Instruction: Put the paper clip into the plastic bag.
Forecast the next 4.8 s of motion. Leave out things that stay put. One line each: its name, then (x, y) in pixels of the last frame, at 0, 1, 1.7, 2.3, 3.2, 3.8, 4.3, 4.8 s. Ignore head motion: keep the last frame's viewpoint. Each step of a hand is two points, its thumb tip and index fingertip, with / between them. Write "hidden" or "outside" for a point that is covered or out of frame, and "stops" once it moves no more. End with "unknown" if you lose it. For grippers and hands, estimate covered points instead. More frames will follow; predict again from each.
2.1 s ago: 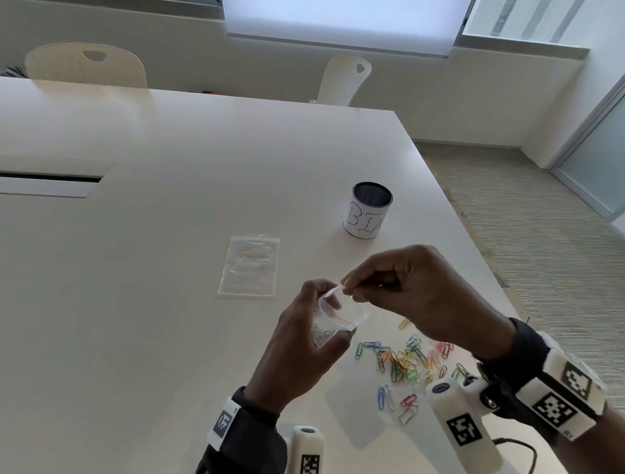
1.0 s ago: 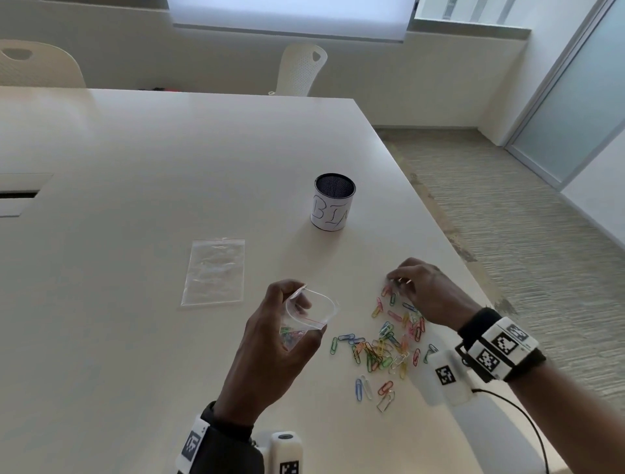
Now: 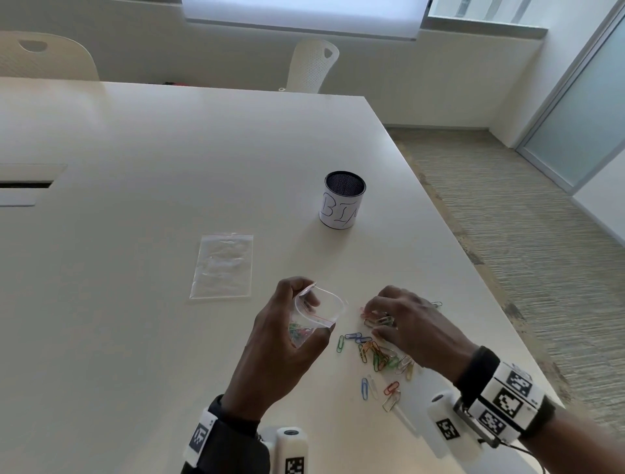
clear plastic zip bag: (315, 313) (314, 313) (312, 312) (311, 313) (312, 314) (312, 313) (303, 315) (310, 314)
bunch of colored paper clips: (383, 350) (387, 354) (387, 354) (389, 363) (388, 373) (397, 363) stops
right hand: (369, 330)/(362, 311) (345, 295)/(341, 287) (350, 270)/(347, 267) (362, 346)/(363, 348) (374, 345)/(371, 359) (354, 290)/(350, 282) (324, 295)/(316, 291) (436, 282)/(427, 280)

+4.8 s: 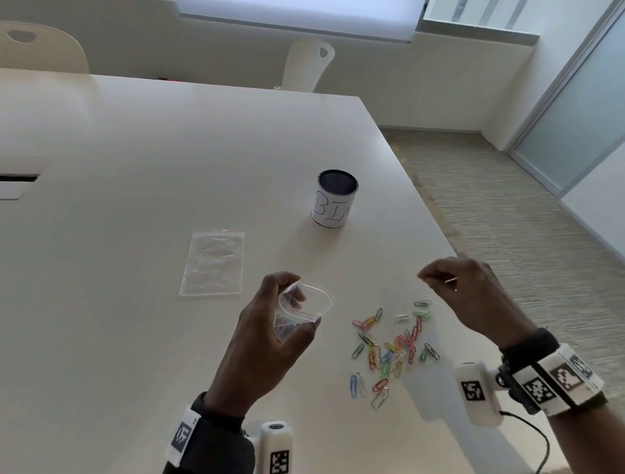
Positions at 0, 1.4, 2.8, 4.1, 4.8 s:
bunch of colored paper clips: (393, 350) (382, 346) (370, 352) (375, 355) (366, 350)
right hand: (426, 280)/(416, 278) (375, 351)/(374, 327) (310, 292)/(299, 284) (364, 328)/(359, 330) (309, 298)/(302, 295)

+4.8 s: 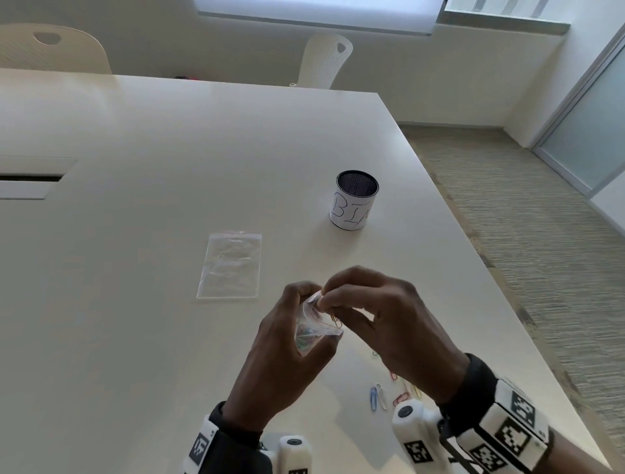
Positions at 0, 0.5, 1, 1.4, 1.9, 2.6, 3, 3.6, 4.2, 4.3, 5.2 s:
bunch of colored paper clips: (394, 387) (394, 387) (398, 349) (393, 337) (388, 345) (391, 365) (391, 365) (388, 348) (394, 359) (393, 362) (396, 372)
right hand: (330, 308)/(323, 306) (397, 326)/(396, 295) (399, 364)/(399, 324) (376, 347)/(377, 321) (386, 337)/(385, 340) (346, 305)/(341, 298) (359, 294)/(351, 289) (372, 348)/(374, 345) (390, 358)/(384, 360) (388, 354)/(385, 362) (361, 309)/(361, 309)

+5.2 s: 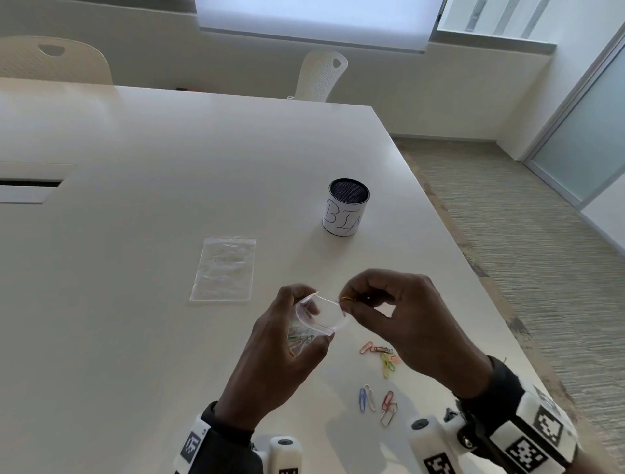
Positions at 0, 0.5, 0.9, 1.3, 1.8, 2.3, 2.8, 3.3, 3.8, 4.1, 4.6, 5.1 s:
bunch of colored paper clips: (384, 370) (384, 370) (384, 370) (370, 350) (369, 355) (363, 357) (369, 354) (369, 354) (369, 354) (365, 351) (352, 365) (366, 362)
right hand: (349, 308)/(347, 308) (357, 297)/(350, 291) (385, 427)/(377, 326) (367, 362)/(368, 339) (358, 367)/(356, 355) (372, 347)/(369, 350) (350, 294)/(354, 294) (338, 299)/(333, 295) (369, 392)/(370, 326) (363, 348)/(363, 336) (351, 360)/(352, 366) (356, 319)/(355, 319)

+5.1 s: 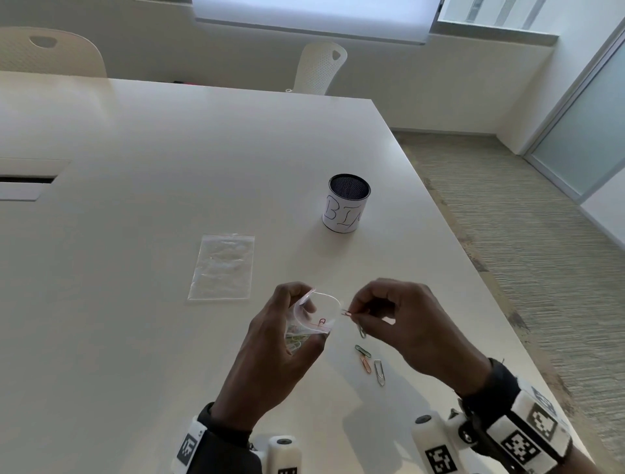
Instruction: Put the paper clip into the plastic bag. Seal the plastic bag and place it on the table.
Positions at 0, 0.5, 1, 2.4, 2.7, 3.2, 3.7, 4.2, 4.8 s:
bunch of colored paper clips: (368, 363) (368, 363) (368, 363) (356, 370) (299, 343) (294, 343) (296, 341) (295, 344) (299, 341)
left hand: (322, 333)/(313, 300) (319, 336)/(313, 300) (320, 336)/(312, 299) (321, 334)/(313, 301) (322, 335)/(313, 302) (318, 335)/(310, 298) (318, 335)/(312, 299) (318, 335)/(311, 300) (321, 334)/(326, 287)
right hand: (357, 318)/(357, 318) (330, 304)/(323, 298) (387, 381)/(366, 344) (360, 363)/(360, 366) (367, 333)/(367, 336) (358, 323)/(358, 321) (366, 368)/(361, 365) (334, 307)/(337, 309) (324, 330)/(326, 329)

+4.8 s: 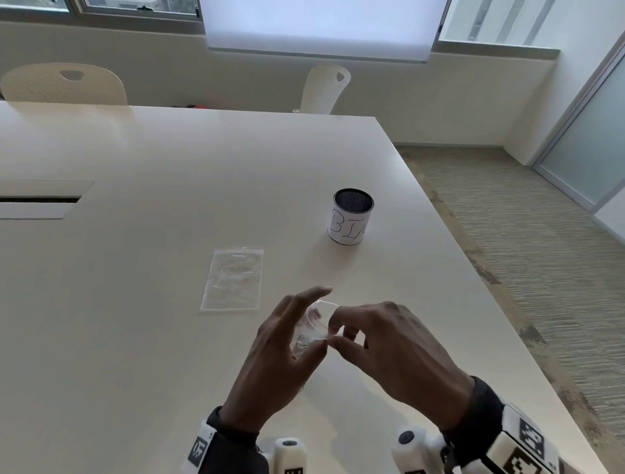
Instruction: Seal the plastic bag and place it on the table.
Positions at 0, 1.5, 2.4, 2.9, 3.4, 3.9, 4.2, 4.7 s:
clear plastic zip bag: (314, 327) (332, 344) (335, 345) (336, 342) (340, 335) (342, 332) (327, 330) (309, 278)
bunch of colored paper clips: (305, 345) (332, 364) (334, 361) (334, 359) (337, 348) (333, 349) (331, 351) (312, 297)
left hand: (327, 341)/(331, 295) (344, 320)/(341, 309) (346, 315)/(345, 316) (335, 320)/(333, 322) (333, 314)/(338, 314) (321, 294)/(328, 303) (263, 267)/(275, 267) (240, 263)/(253, 276)
right hand: (329, 336)/(332, 335) (362, 318)/(362, 319) (358, 315)/(368, 306) (350, 317)/(355, 321) (352, 314)/(359, 317) (328, 365)/(317, 321) (319, 358)/(320, 342) (305, 296)/(315, 282)

